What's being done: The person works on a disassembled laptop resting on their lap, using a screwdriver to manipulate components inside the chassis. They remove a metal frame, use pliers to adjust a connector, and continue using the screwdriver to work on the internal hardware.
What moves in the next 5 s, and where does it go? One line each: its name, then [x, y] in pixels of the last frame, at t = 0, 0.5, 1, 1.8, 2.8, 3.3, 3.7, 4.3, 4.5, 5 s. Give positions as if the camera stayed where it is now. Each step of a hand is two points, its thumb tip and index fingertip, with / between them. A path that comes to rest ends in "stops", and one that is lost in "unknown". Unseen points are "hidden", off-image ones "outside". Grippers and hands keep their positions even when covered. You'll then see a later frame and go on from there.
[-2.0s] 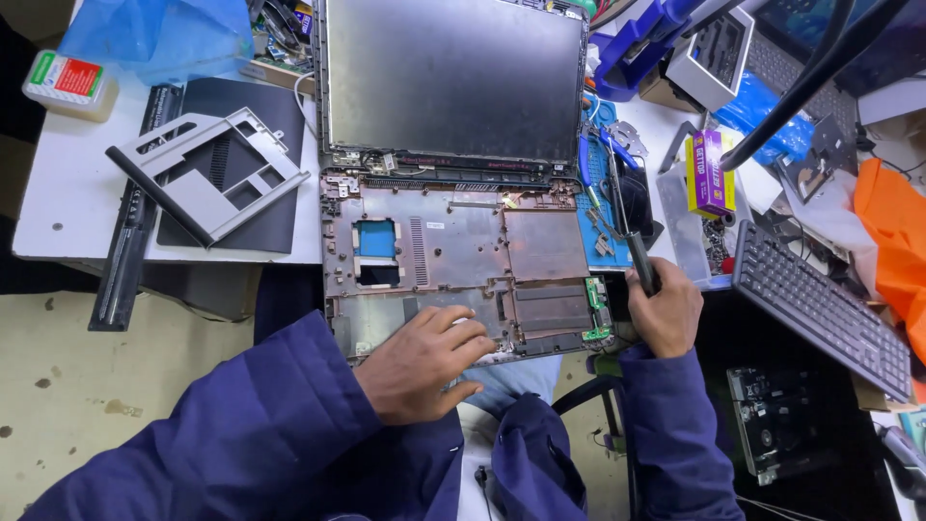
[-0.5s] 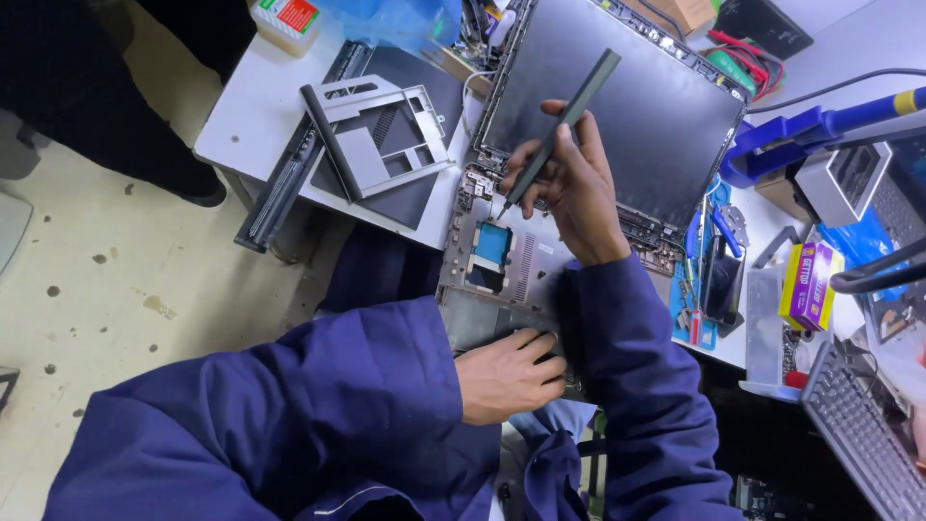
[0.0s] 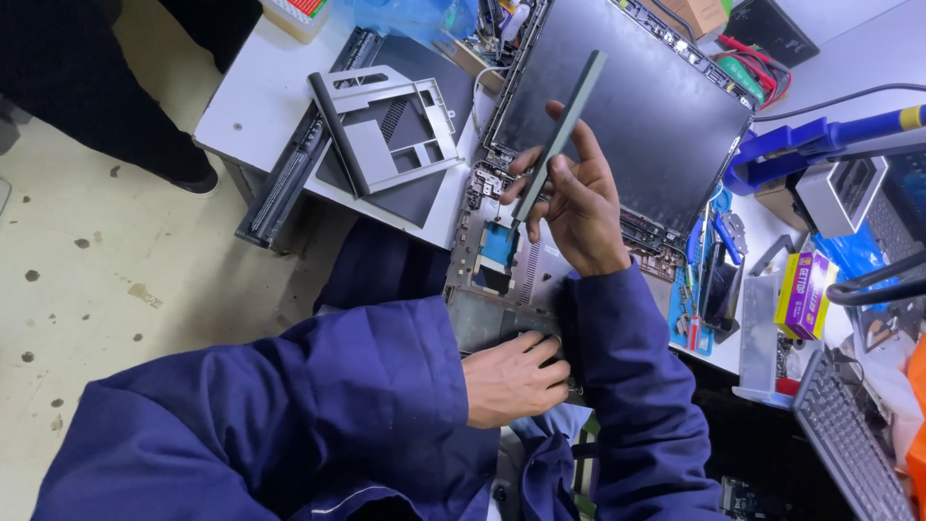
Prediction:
dark grey pen-style screwdriver: [560, 136] [558, 147] [584, 129] [558, 120] [546, 110] [544, 116] [543, 115] [553, 116] [550, 118] [528, 129]
right hand: [551, 158]/[548, 107] [529, 189]/[544, 112] [555, 145]/[585, 88] [526, 135]/[556, 82] [517, 127]/[543, 77] [539, 108]/[532, 110] [535, 96]/[584, 57] [570, 81]/[673, 38] [566, 84]/[661, 41] [539, 100]/[593, 80]

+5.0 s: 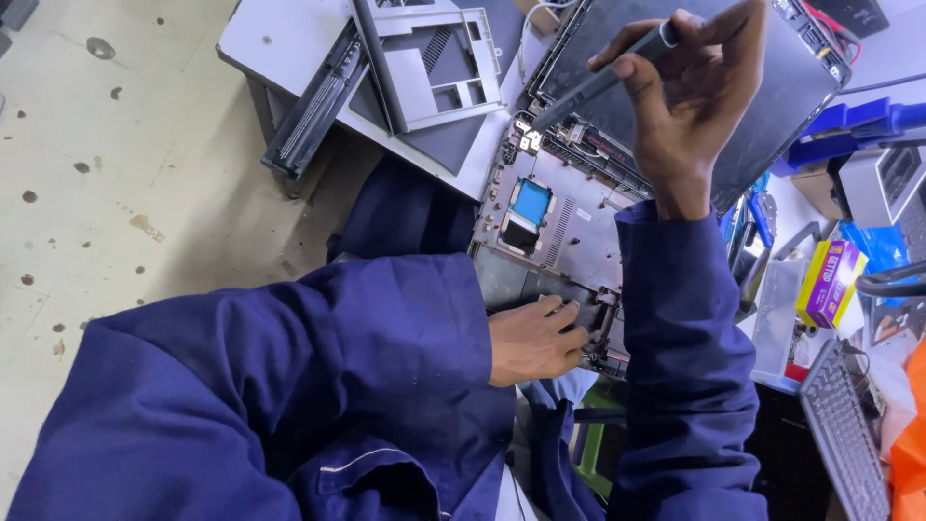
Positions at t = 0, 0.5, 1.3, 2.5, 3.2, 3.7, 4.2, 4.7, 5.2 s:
dark grey pen-style screwdriver: [603, 80] [617, 71] [622, 63] [618, 68] [623, 70] [632, 74] [645, 76] [589, 243] [569, 363]
left hand: [534, 361]/[579, 352] [536, 359]/[577, 353] [542, 357]/[562, 355] [538, 357]/[559, 355] [568, 330]/[571, 332] [511, 124]/[546, 108] [500, 129]/[542, 110] [507, 136]/[521, 142] [512, 139]/[521, 139]
right hand: [621, 47]/[694, 26] [671, 41]/[689, 18] [628, 49]/outside [587, 85]/[718, 17] [587, 86]/[724, 23] [596, 89]/[736, 29] [604, 85]/[754, 32] [596, 260]/[590, 213] [537, 369]/[547, 315]

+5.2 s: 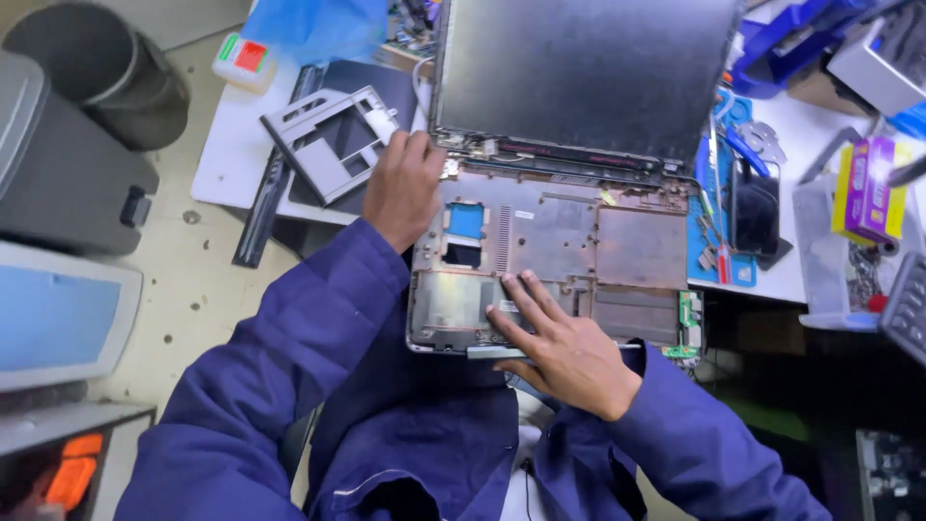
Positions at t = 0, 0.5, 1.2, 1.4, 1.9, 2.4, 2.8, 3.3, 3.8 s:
dark grey pen-style screwdriver: [524, 352] [528, 352] [512, 360] [516, 362] [517, 360] [514, 358] [530, 353] [539, 367] [509, 105]
left hand: [427, 171]/[434, 168] [441, 165]/[443, 153] [686, 145]/[714, 153] [687, 144]/[714, 148] [687, 145]/[715, 150] [712, 134]/[735, 129] [545, 291]/[573, 267] [543, 287]/[573, 261] [542, 301]/[570, 263]
right hand: [493, 365]/[489, 313] [503, 360]/[503, 315] [502, 368]/[501, 317] [502, 369]/[503, 318] [504, 366]/[507, 317] [506, 361]/[503, 315] [508, 363]/[503, 318] [533, 383]/[525, 334] [515, 97]/[501, 100]

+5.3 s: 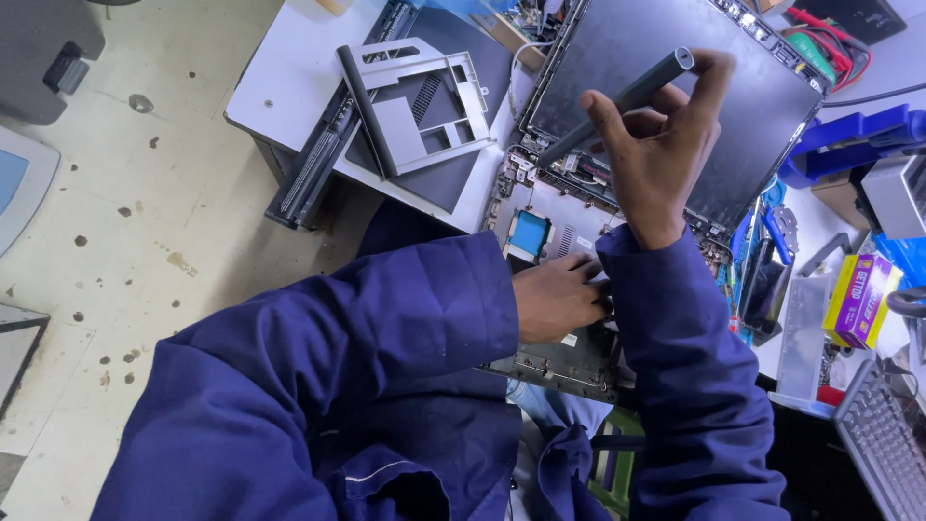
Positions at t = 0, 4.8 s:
dark grey pen-style screwdriver: [613, 109] [593, 114]
right hand: [580, 87]/[671, 78] [620, 87]/[670, 51]

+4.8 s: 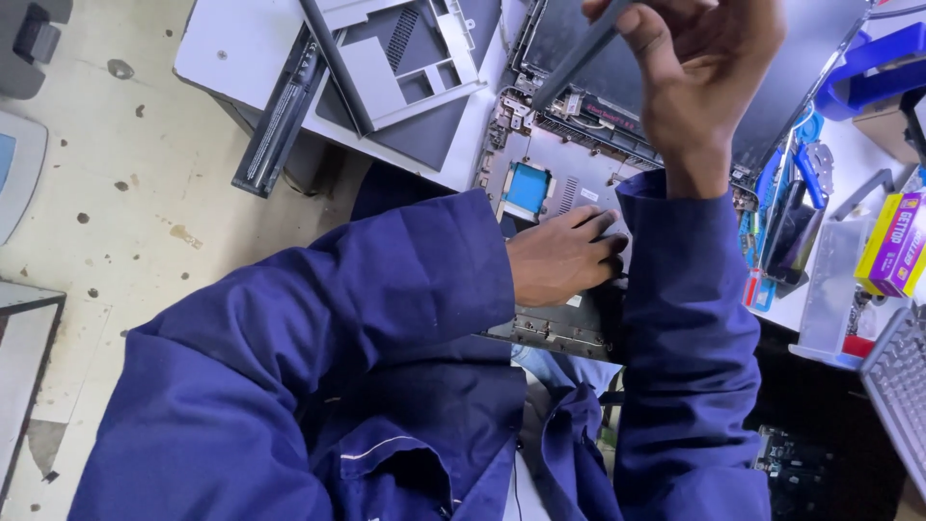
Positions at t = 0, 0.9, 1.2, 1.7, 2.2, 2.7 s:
dark grey pen-style screwdriver: [590, 43] [593, 39] [594, 32] [606, 37] [621, 25] [616, 24]
left hand: [583, 282]/[608, 265] [585, 275]/[592, 277] [582, 280]/[607, 268] stops
right hand: [624, 7]/outside [585, 12]/outside [608, 12]/outside [606, 32]/outside [601, 34]/outside [588, 41]/outside

